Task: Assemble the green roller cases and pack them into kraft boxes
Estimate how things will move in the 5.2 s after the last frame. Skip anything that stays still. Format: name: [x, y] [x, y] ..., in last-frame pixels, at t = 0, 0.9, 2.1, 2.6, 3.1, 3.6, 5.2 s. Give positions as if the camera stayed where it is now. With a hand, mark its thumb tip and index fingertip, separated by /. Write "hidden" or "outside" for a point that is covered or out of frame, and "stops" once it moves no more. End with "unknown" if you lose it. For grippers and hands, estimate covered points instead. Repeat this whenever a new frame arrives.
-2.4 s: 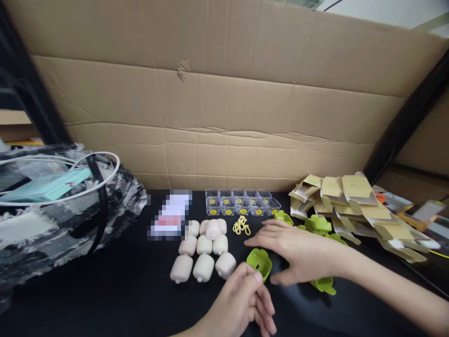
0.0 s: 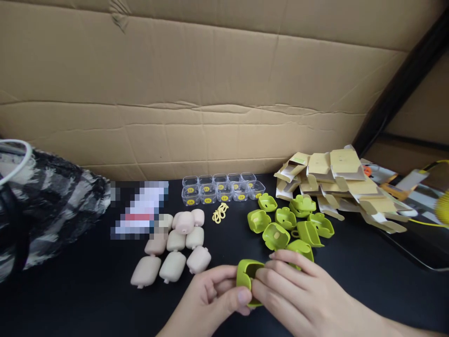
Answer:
green roller case: [250, 282] [249, 281] [235, 293] [234, 294] [237, 302] [247, 199] hidden
left hand: [255, 291]/[258, 278] [247, 287]/[252, 265] [245, 277]/[240, 283] [242, 276]/[237, 282] [256, 299]/[241, 298] [247, 307]/[252, 270] [236, 277]/[253, 264]
right hand: [276, 296]/[251, 295] [261, 297]/[251, 288] [271, 275]/[258, 274] [273, 281]/[260, 283] [258, 319]/[239, 306] [261, 211]/[257, 214] [277, 225]/[275, 232]

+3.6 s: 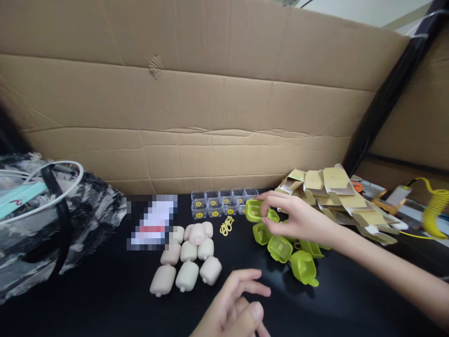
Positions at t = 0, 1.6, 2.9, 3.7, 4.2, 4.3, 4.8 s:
green roller case: [255, 211] hidden [267, 232] stops
green roller case: [262, 233] [268, 226] [266, 293] [262, 282] [261, 284] [261, 284] [263, 289]
small yellow loop: hidden hidden [264, 253] [263, 286] hidden hidden hidden
left hand: [262, 304]/[262, 276] [250, 278]/[262, 272] [264, 298]/[268, 279] [272, 302]/[272, 289] [272, 301]/[273, 284] [272, 301]/[273, 282] [275, 316]/[275, 282]
right hand: [267, 221]/[264, 224] [282, 233]/[280, 240] [274, 260]/[271, 260] [292, 306]/[263, 301] [296, 296]/[266, 299] [294, 296]/[264, 299] [287, 296]/[262, 296]

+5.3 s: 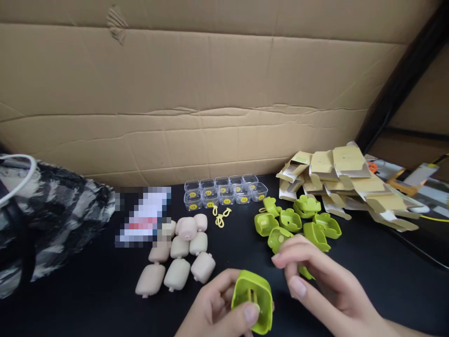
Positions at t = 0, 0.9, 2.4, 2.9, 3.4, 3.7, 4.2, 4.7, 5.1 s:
green roller case: [253, 301] [248, 321] [252, 204] stops
green roller case: [307, 204] [307, 204] hidden [308, 200] [260, 248] [259, 317] [265, 320] [248, 293] [247, 282]
small yellow loop: [252, 298] hidden [250, 214] stops
small yellow loop: [227, 213] [227, 213] [227, 213] [227, 213] [227, 213] [227, 213] [225, 216] [272, 239] [251, 286]
left hand: [262, 305]/[262, 289] [265, 311]/[261, 301] unknown
right hand: [288, 276]/[276, 265] [265, 306]/[259, 302] [254, 201]/[257, 206] [300, 202]/[300, 201] [281, 256]/[278, 262] [269, 302]/[259, 290] [225, 213]/[227, 215] [272, 247]/[268, 230] [274, 300]/[250, 290]

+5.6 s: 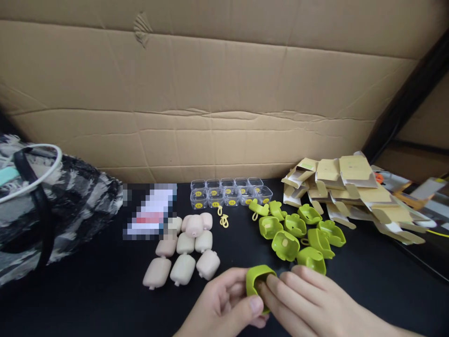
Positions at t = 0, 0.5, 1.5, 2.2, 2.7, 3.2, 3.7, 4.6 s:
green roller case: [260, 286] [256, 291] [247, 300] [294, 193] [290, 202] [291, 204] stops
green roller case: [295, 225] [295, 225] [295, 225] [295, 225] [295, 225] [297, 213] [260, 294] [266, 298]
small yellow loop: [261, 286] [264, 289] [253, 297] hidden hidden hidden hidden hidden
small yellow loop: [223, 220] [223, 220] [223, 220] [223, 220] [223, 220] [223, 220] [223, 220] [268, 267]
right hand: [291, 299]/[264, 298] [298, 308]/[270, 292] outside/[247, 273] [294, 199]/[294, 185] [295, 208]/[292, 206] [304, 209]/[310, 211] [266, 246]/[268, 254] [273, 266]/[272, 268]

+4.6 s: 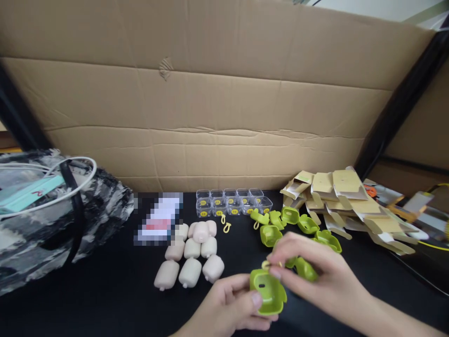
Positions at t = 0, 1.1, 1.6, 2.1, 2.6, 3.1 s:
green roller case: [267, 292] [263, 286] [264, 293] [262, 286] [258, 308] [255, 295]
small yellow loop: [269, 265] [263, 281] [263, 284] [262, 288] [259, 288] [256, 289]
left hand: [266, 294]/[275, 287] [271, 297]/[276, 278] [275, 306]/[282, 293] [266, 301]/[269, 284] [268, 293]/[269, 301] [264, 287]/[262, 280]
right hand: [273, 264]/[272, 265] [297, 301]/[266, 301] [291, 302]/[266, 302] [305, 318]/[278, 309] [283, 278]/[263, 276] [281, 289]/[260, 273]

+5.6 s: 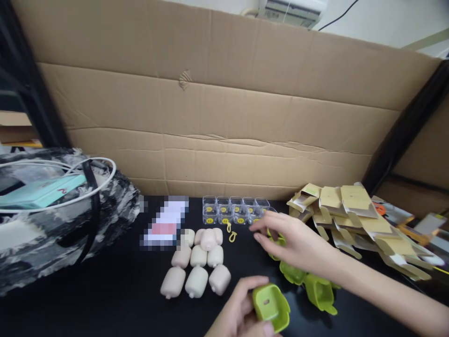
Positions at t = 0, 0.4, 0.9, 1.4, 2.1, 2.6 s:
green roller case: [271, 308] [280, 317] [277, 309] [271, 300] [271, 307] [274, 312]
small yellow loop: [232, 237] [233, 236] [287, 261] [273, 300] [275, 305] [276, 308]
left hand: [273, 327]/[268, 283] outside/[274, 291] [284, 320]/[283, 299] [283, 317]/[280, 294] [287, 320]/[283, 306] [277, 302]/[283, 295]
right hand: [258, 236]/[251, 236] [229, 236]/[231, 232] [290, 269]/[284, 258] [311, 323]/[281, 323] [304, 321]/[277, 320] [299, 318]/[281, 299]

